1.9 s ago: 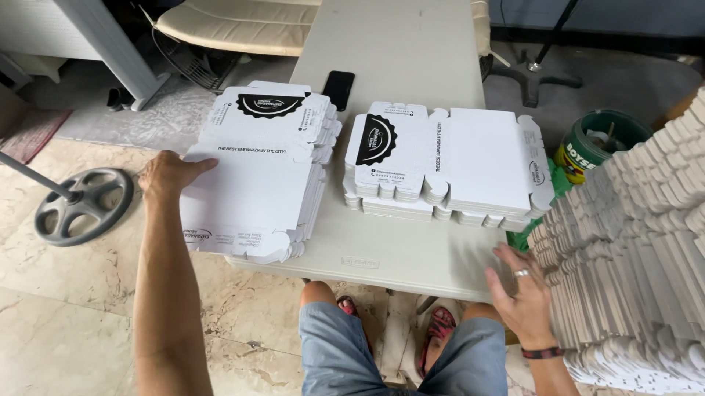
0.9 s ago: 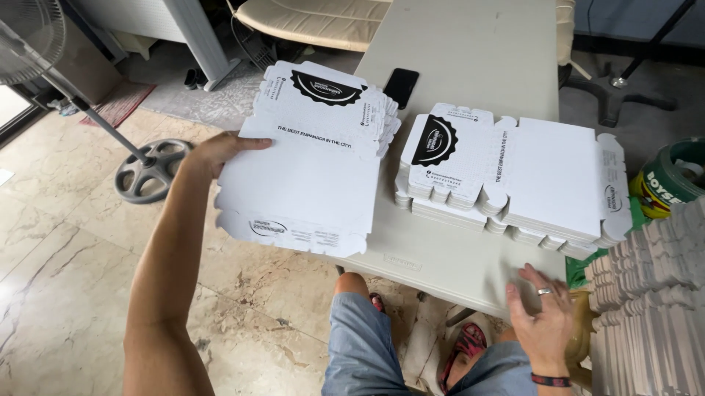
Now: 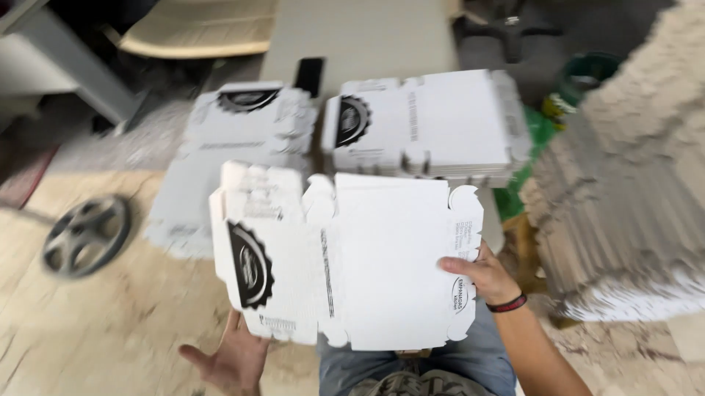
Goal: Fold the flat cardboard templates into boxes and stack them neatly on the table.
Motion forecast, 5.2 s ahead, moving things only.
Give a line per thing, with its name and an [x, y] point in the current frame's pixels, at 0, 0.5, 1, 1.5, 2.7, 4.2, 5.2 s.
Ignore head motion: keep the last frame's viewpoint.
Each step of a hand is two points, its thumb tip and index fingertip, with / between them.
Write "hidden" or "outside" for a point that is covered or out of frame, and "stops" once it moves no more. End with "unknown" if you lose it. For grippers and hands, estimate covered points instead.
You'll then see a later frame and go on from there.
bundle of flat white box templates: [350, 260] [414, 228] [437, 205] [438, 206] [400, 349] [364, 332] [416, 337]
left hand: [192, 350]/[243, 296] [318, 247]/[294, 211] [347, 232]/[323, 198] [348, 228]/[340, 222] [322, 353]/[331, 355] [365, 276]/[362, 309] [347, 286]/[362, 316]
right hand: [443, 264]/[438, 230] [590, 239]/[580, 215] [580, 198]/[585, 160] [562, 202]/[561, 178] [424, 285]/[433, 256] [422, 284]/[411, 258] [460, 324]/[444, 303]

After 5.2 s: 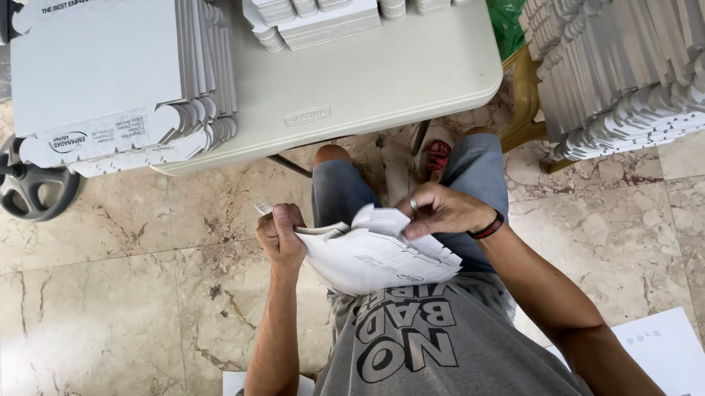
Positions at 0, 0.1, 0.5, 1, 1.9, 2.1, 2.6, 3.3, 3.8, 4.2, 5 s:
bundle of flat white box templates: [358, 251] [360, 246] [359, 249] [358, 248] [339, 258] [370, 231] [373, 222] [367, 207] [369, 215] [431, 116] outside
flat white box template: hidden hidden hidden hidden [338, 268] [326, 301] [234, 197] [83, 27] [121, 64] stops
left hand: [278, 208]/[305, 234] [278, 208]/[303, 234] [279, 203]/[304, 230] [280, 207]/[308, 230] [365, 281]/[363, 259] [283, 298]/[288, 290] unknown
right hand: [403, 234]/[383, 213] [401, 218]/[379, 196] [397, 250]/[379, 221] [395, 235]/[385, 167] [395, 217]/[382, 183] [389, 200]/[383, 172] [409, 179]/[414, 163] [414, 168]/[423, 156] [432, 186]/[435, 161] [609, 64]/[646, 40] outside

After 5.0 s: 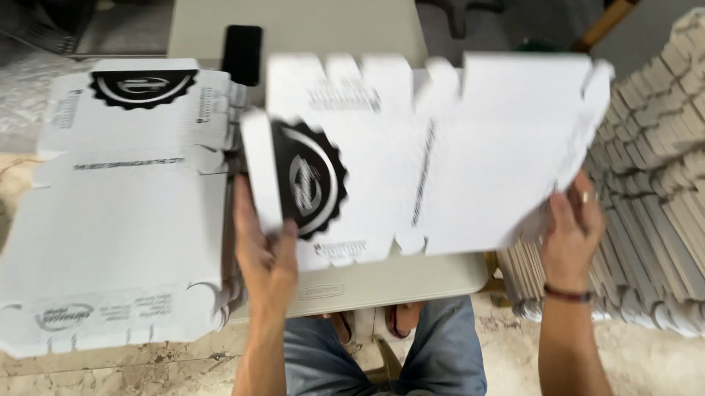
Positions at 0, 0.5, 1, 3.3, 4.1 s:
bundle of flat white box templates: [424, 165] [410, 148] [417, 139] [356, 107] [356, 107]
thick bundle of flat white box templates: hidden hidden hidden [152, 185] [112, 181]
left hand: [292, 225]/[247, 179] [307, 166]/[265, 140] [326, 216]/[294, 188] [105, 175]/[16, 126] [33, 161]/[40, 150]
right hand: [553, 193]/[564, 169] [550, 150]/[558, 188] [514, 202]/[519, 199] [401, 248]/[407, 232] [401, 248]/[408, 228]

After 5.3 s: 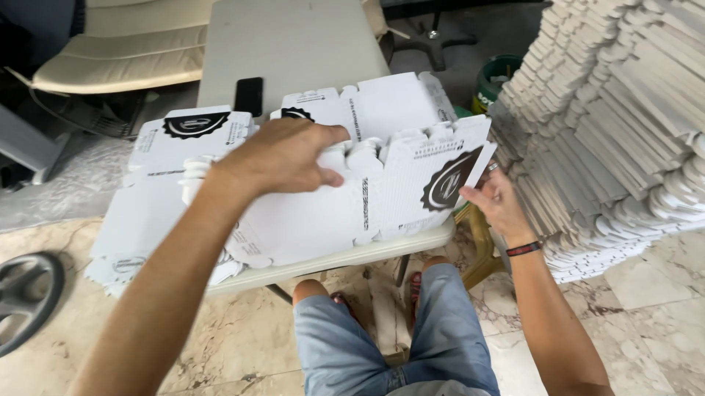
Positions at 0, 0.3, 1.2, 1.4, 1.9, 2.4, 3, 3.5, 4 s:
thick bundle of flat white box templates: [342, 192] [357, 193] [388, 182] [396, 175] [379, 180] [382, 188] [374, 183] [368, 310] [362, 354]
left hand: [331, 188]/[343, 148] [349, 184]/[359, 140] [270, 200]/[271, 174] [273, 193]/[270, 162] [272, 202]/[224, 170] [305, 209]/[267, 173] [297, 213]/[276, 205] [305, 322]/[275, 330] [279, 360]/[280, 349]
right hand: [462, 186]/[470, 166] [485, 185]/[495, 161] [499, 139]/[514, 126] [507, 144]/[520, 133] [486, 157]/[504, 128] [487, 167]/[505, 126] [475, 163]/[497, 160] [424, 274]/[448, 273] [380, 281]/[387, 257]

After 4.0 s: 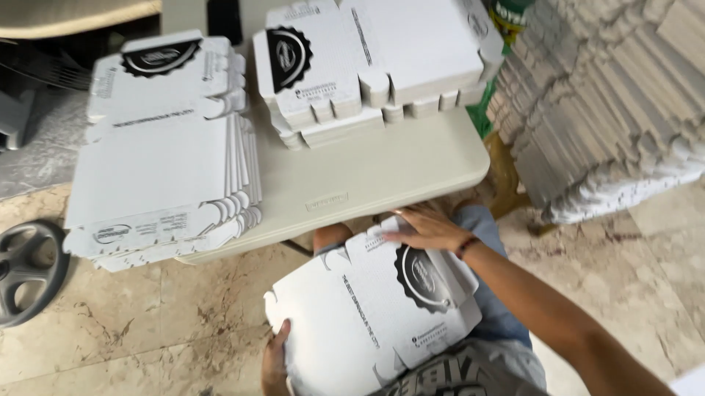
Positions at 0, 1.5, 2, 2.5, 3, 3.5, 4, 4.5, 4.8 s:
thick bundle of flat white box templates: [369, 308] [372, 306] [367, 305] [359, 292] [370, 282] [367, 283] [356, 286] stops
left hand: [285, 319]/[286, 306] [294, 257]/[316, 280] [279, 268]/[307, 294] [275, 263]/[304, 282] [283, 248]/[312, 261] [274, 255]/[306, 273] [278, 251]/[307, 261] [284, 254]/[314, 266] [286, 255]/[314, 266]
right hand: [384, 236]/[391, 208] [338, 284]/[332, 260] [416, 304]/[400, 296] [399, 262]/[385, 252] [420, 267]/[393, 241] [409, 255]/[390, 227] [411, 280]/[389, 252] [410, 273]/[390, 264] [409, 288]/[391, 263]

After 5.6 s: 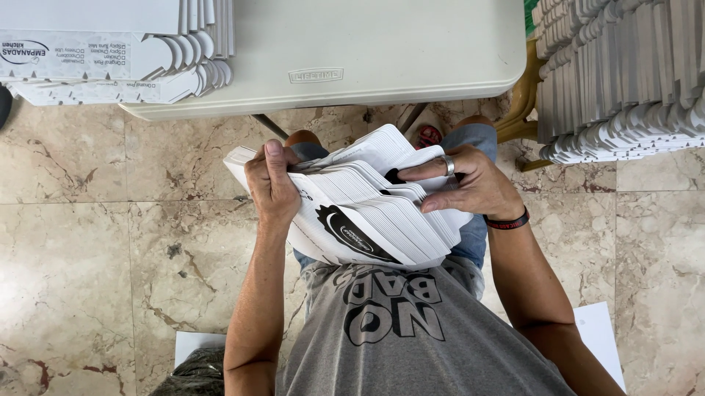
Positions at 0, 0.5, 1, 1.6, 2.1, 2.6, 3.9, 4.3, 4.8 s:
left hand: [272, 145]/[303, 164] [273, 143]/[304, 162] [274, 144]/[306, 164] [275, 143]/[306, 162] [274, 146]/[306, 162] [277, 144]/[308, 164] [284, 141]/[313, 171] [281, 146]/[314, 172] [286, 150]/[314, 171]
right hand: [418, 208]/[404, 176] [416, 222]/[403, 177] [418, 208]/[406, 178] [411, 198]/[398, 173] [405, 208]/[401, 170] [403, 224]/[395, 181] [411, 212]/[403, 175] [411, 213]/[403, 177] [412, 195]/[405, 182]

